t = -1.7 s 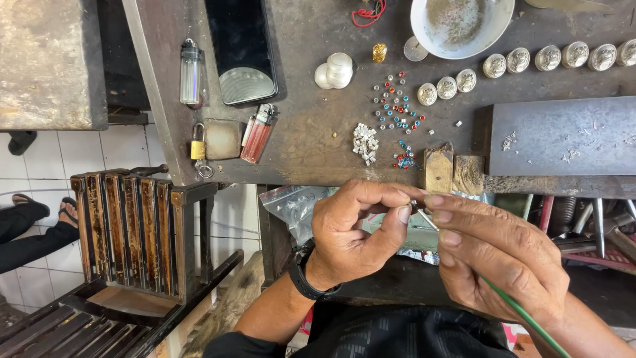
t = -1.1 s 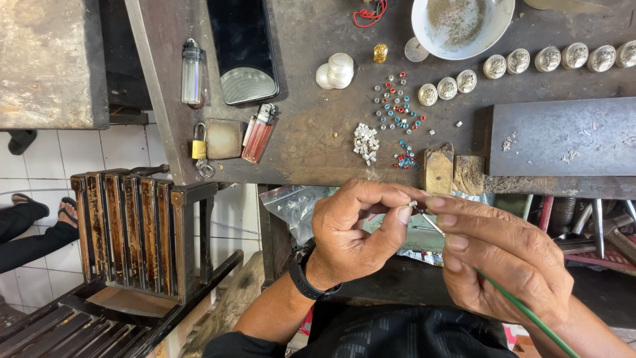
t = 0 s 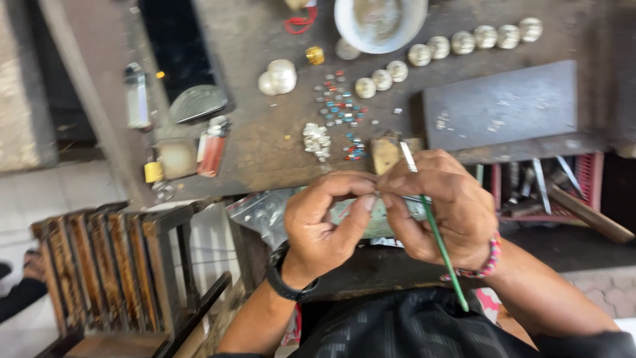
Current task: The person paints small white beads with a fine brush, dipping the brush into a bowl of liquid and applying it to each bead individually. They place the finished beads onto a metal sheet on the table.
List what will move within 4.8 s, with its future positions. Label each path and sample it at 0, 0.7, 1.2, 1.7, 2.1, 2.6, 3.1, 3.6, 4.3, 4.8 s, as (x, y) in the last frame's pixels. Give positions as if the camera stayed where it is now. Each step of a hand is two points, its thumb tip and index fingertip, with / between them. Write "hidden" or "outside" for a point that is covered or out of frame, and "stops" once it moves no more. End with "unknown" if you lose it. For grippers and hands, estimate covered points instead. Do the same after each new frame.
green-handled fine brush: (434, 227) outside outside outside outside (556, 194) (349, 196) (330, 198) stops
small white bead: (377, 193) (593, 154) outside outside outside hidden hidden hidden hidden hidden
left hand: (370, 196)/(370, 189) (372, 191)/(364, 183) (355, 183)/(348, 176) (361, 185)/(354, 176) (360, 183)/(353, 176) (311, 177)/(308, 170) (255, 181)/(254, 175) (257, 182)/(255, 173) stops
right hand: (390, 193)/(398, 185) outside outside outside outside (512, 144)/(523, 137) (330, 162)/(325, 162) (311, 161)/(313, 162) stops

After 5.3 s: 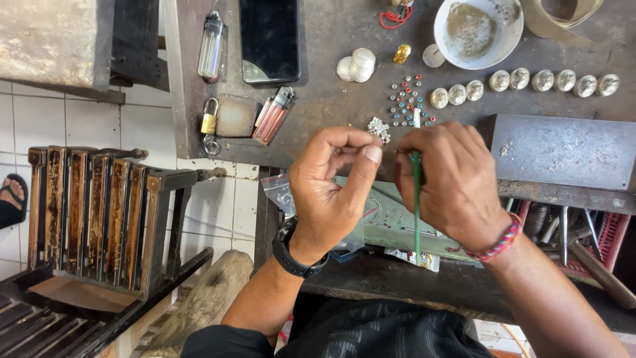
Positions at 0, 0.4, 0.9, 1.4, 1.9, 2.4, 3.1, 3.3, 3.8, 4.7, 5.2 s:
green-handled fine brush: (416, 181) (472, 218) (499, 227) (506, 236) (525, 276) (527, 275) (526, 277) (528, 278) (528, 280) (521, 236) outside
small white bead: hidden hidden (458, 187) (456, 188) (450, 181) (451, 183) (451, 184) (452, 183) (452, 183) (464, 196) (627, 207)
left hand: (374, 151)/(370, 144) (440, 182)/(433, 172) (452, 188)/(448, 179) (447, 192)/(447, 184) (441, 186)/(443, 181) (442, 188)/(442, 182) (443, 188)/(442, 182) (444, 188)/(443, 182) (444, 189)/(443, 183) (454, 199)/(456, 192) (450, 193)/(447, 184)
right hand: (407, 152)/(405, 145) (448, 183)/(463, 180) (464, 193)/(494, 189) (482, 202)/(491, 189) (475, 233)/(478, 217) (475, 230)/(480, 216) (477, 232)/(482, 223) (478, 234)/(483, 224) (477, 236)/(482, 226) (475, 203)/(508, 204) outside

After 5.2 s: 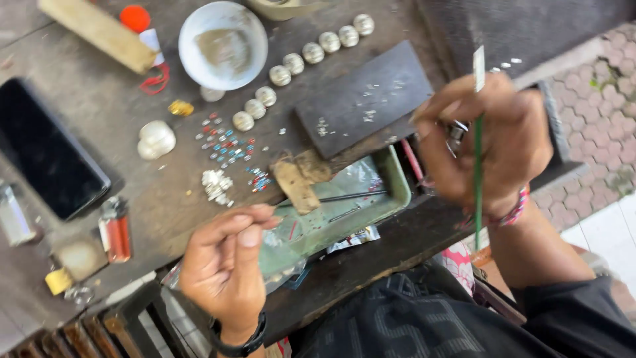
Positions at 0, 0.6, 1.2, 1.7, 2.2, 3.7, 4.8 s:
green-handled fine brush: (478, 147) (581, 93) (584, 95) (410, 168) (242, 240) (288, 237) (306, 244)
small white bead: (401, 141) (540, 55) (534, 55) hidden hidden hidden hidden
small white bead: hidden hidden hidden hidden hidden (234, 232) (247, 236)
left hand: (253, 230)/(246, 224) (241, 226)/(233, 219) (237, 229)/(227, 221) (165, 246)/(160, 239) (116, 271)/(113, 263) (225, 236)/(224, 225) (240, 245)/(233, 235)
right hand: (429, 109)/(463, 115) (554, 58)/(561, 50) (555, 56)/(564, 49) (360, 139)/(371, 130) (217, 217)/(213, 222) (245, 226)/(261, 215) (261, 231)/(286, 222)

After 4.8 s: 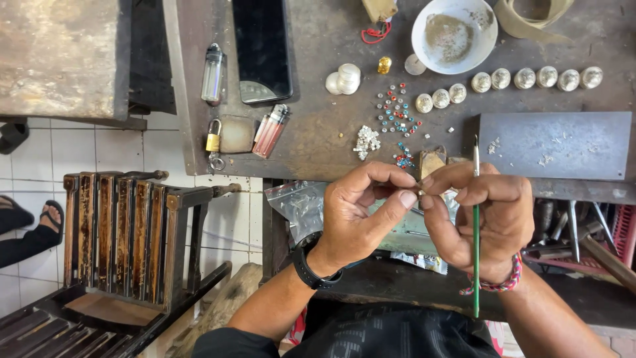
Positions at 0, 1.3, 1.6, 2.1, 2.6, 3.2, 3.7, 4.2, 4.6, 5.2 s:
green-handled fine brush: (476, 227) (474, 270) (475, 272) (472, 274) (468, 276) (467, 276) (478, 274) (476, 233) (485, 240) outside
small white bead: (420, 192) (403, 185) (405, 186) (405, 186) (405, 186) (405, 187) (406, 189) (422, 196) (431, 200) outside
left hand: (411, 195)/(408, 184) (396, 190)/(394, 187) (399, 193)/(395, 187) (399, 192)/(394, 188) (401, 193)/(396, 188) (400, 194)/(395, 188) (401, 195)/(398, 191) (414, 198)/(414, 193) (426, 202)/(426, 195) (433, 199)/(429, 192)
right hand: (430, 196)/(473, 199) (431, 230)/(433, 214) (429, 230)/(429, 214) (427, 228)/(425, 217) (424, 221)/(415, 222) (420, 222)/(415, 222) (434, 225)/(440, 220) (438, 200)/(457, 197) (443, 204)/(471, 204) outside

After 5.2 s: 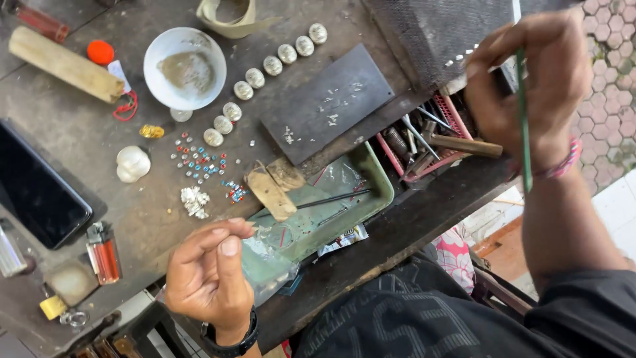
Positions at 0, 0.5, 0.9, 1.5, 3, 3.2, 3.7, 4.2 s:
green-handled fine brush: (522, 94) (538, 71) (540, 71) hidden (223, 239) (258, 248) (281, 246) (280, 247)
small white bead: (388, 117) (489, 40) (489, 42) hidden hidden hidden hidden hidden
small white bead: hidden hidden hidden hidden (173, 231) (204, 245) (220, 234) hidden
left hand: (229, 239)/(222, 235) (227, 238)/(218, 233) (222, 241)/(215, 237) (173, 253)/(168, 249) (120, 272)/(119, 263) (197, 254)/(191, 248) (220, 242)/(208, 235) (224, 244)/(206, 240)
right hand: (481, 61)/(500, 49) (506, 38)/(507, 37) (508, 42)/(507, 41) (425, 70)/(418, 78) (185, 222)/(170, 220) (219, 236)/(225, 230) (238, 233)/(251, 235) (239, 232)/(253, 240)

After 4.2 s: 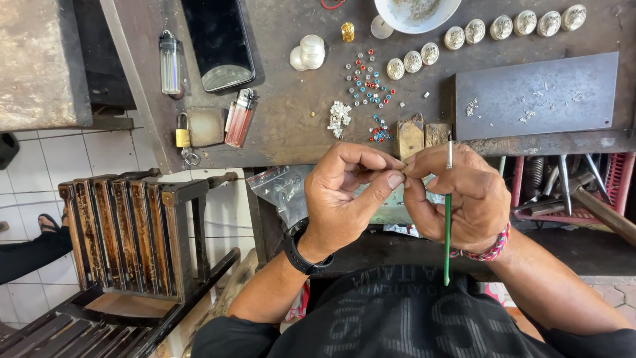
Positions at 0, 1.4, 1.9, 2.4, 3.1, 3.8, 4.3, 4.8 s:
green-handled fine brush: (448, 209) hidden outside (435, 69) (498, 258) (484, 262) (485, 263) (488, 265)
left hand: (400, 176)/(383, 163) (374, 185)/(379, 182) (369, 185)/(373, 182) (368, 177)/(371, 171) (372, 179)/(372, 173) (376, 179)/(374, 173) stops

